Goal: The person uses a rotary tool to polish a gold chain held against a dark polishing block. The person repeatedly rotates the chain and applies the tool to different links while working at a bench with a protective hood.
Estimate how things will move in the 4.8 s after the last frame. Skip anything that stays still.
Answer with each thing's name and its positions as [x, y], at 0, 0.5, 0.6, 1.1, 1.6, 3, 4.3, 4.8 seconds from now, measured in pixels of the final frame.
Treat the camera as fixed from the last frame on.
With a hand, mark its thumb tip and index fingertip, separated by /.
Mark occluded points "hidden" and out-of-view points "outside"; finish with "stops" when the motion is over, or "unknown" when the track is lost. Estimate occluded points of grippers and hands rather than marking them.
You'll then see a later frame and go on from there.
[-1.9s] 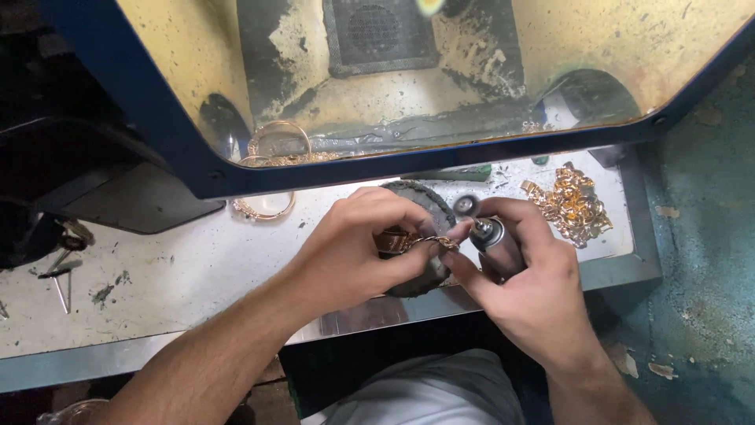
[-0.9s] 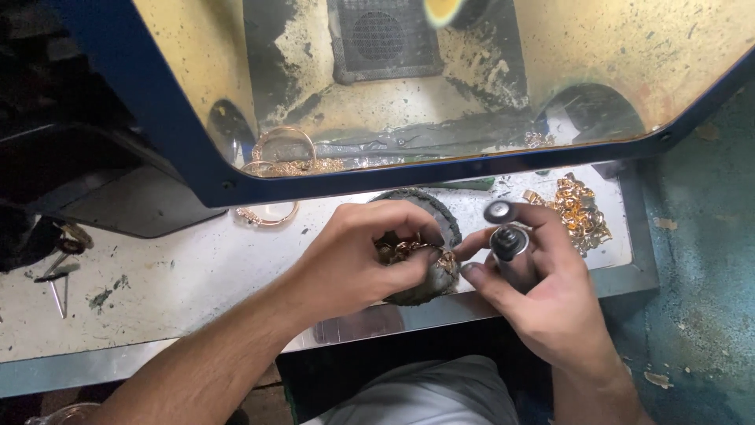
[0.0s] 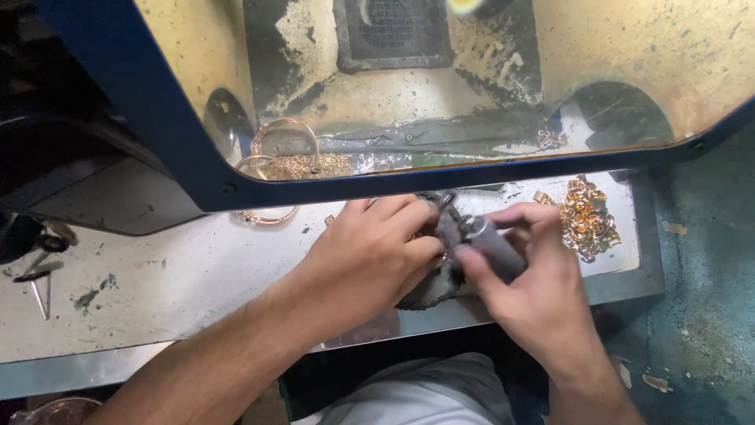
gray rotary polishing tool: [492, 247] [538, 220] [523, 248] [506, 263] [509, 261] [518, 248] [494, 233] [530, 237]
left hand: [432, 253]/[415, 262] [431, 251]/[435, 246] [430, 251]/[426, 250] [431, 252]/[433, 244] [430, 250]/[425, 249] [434, 251]/[431, 243] [443, 258]/[442, 249] [435, 251]/[444, 243]
right hand: [463, 256]/[504, 222] [512, 227]/[538, 200] [503, 253]/[523, 225] [485, 270]/[502, 248] [486, 267]/[502, 244] [483, 262]/[501, 215] [468, 246]/[503, 203] [498, 247]/[532, 217]

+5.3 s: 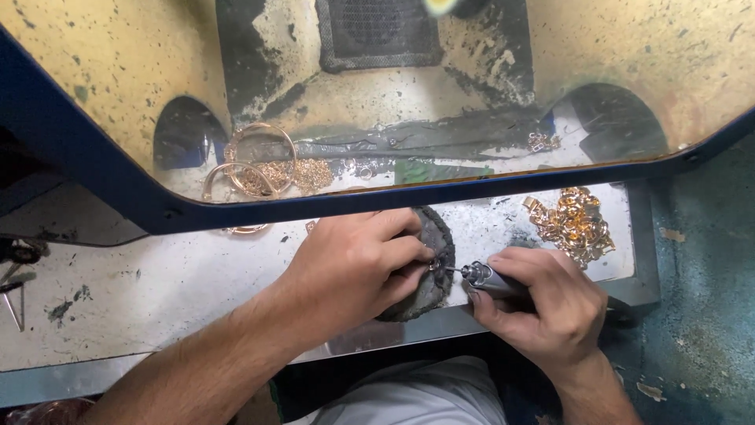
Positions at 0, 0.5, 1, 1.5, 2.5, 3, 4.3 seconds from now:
gold link chain: [432, 263] [429, 269] [431, 269] [428, 265] [412, 259] [441, 264] [416, 263]
gray rotary polishing tool: [497, 281] [491, 283] [495, 282] [494, 276] [523, 266] [489, 264] [498, 265]
left hand: [420, 264]/[423, 257] [422, 265]/[424, 258] [425, 266]/[426, 259] [426, 268]/[411, 264] [431, 266]/[430, 256] [433, 274]/[436, 264] [423, 280]/[430, 249]
right hand: [476, 284]/[497, 261] [471, 291]/[490, 266] [470, 285]/[491, 264] [471, 282]/[489, 259] [472, 289]/[502, 242] [433, 280]/[461, 226] [448, 281]/[476, 218]

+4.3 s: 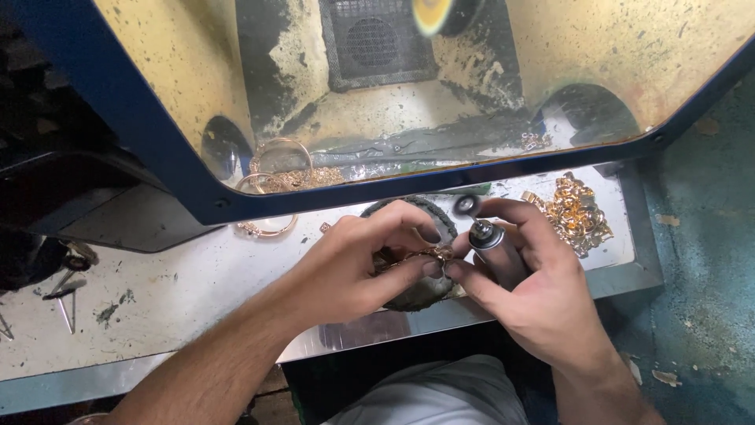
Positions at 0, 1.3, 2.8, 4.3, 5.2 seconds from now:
gold link chain: [422, 254] [422, 263] [434, 251] [437, 247] [428, 238]
gray rotary polishing tool: [498, 253] [518, 231] [497, 264] [475, 236] [495, 224]
left hand: [429, 267]/[434, 238] [416, 275]/[417, 258] [424, 243]/[406, 256] [429, 246]/[411, 256] [421, 248]/[421, 233]
right hand: [453, 271]/[475, 211] [496, 237]/[524, 207] [475, 273]/[494, 247] [447, 252]/[468, 203] [468, 232]/[503, 199]

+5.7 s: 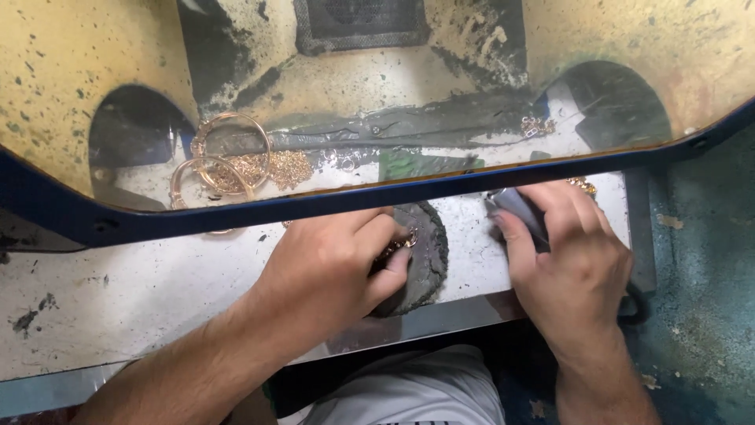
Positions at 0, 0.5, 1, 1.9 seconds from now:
gray rotary polishing tool: [521, 216] [478, 259] [489, 257] [482, 257]
right hand: [501, 207]/[528, 192] [458, 265]/[476, 241] [472, 267]/[492, 242] [460, 260]/[477, 239]

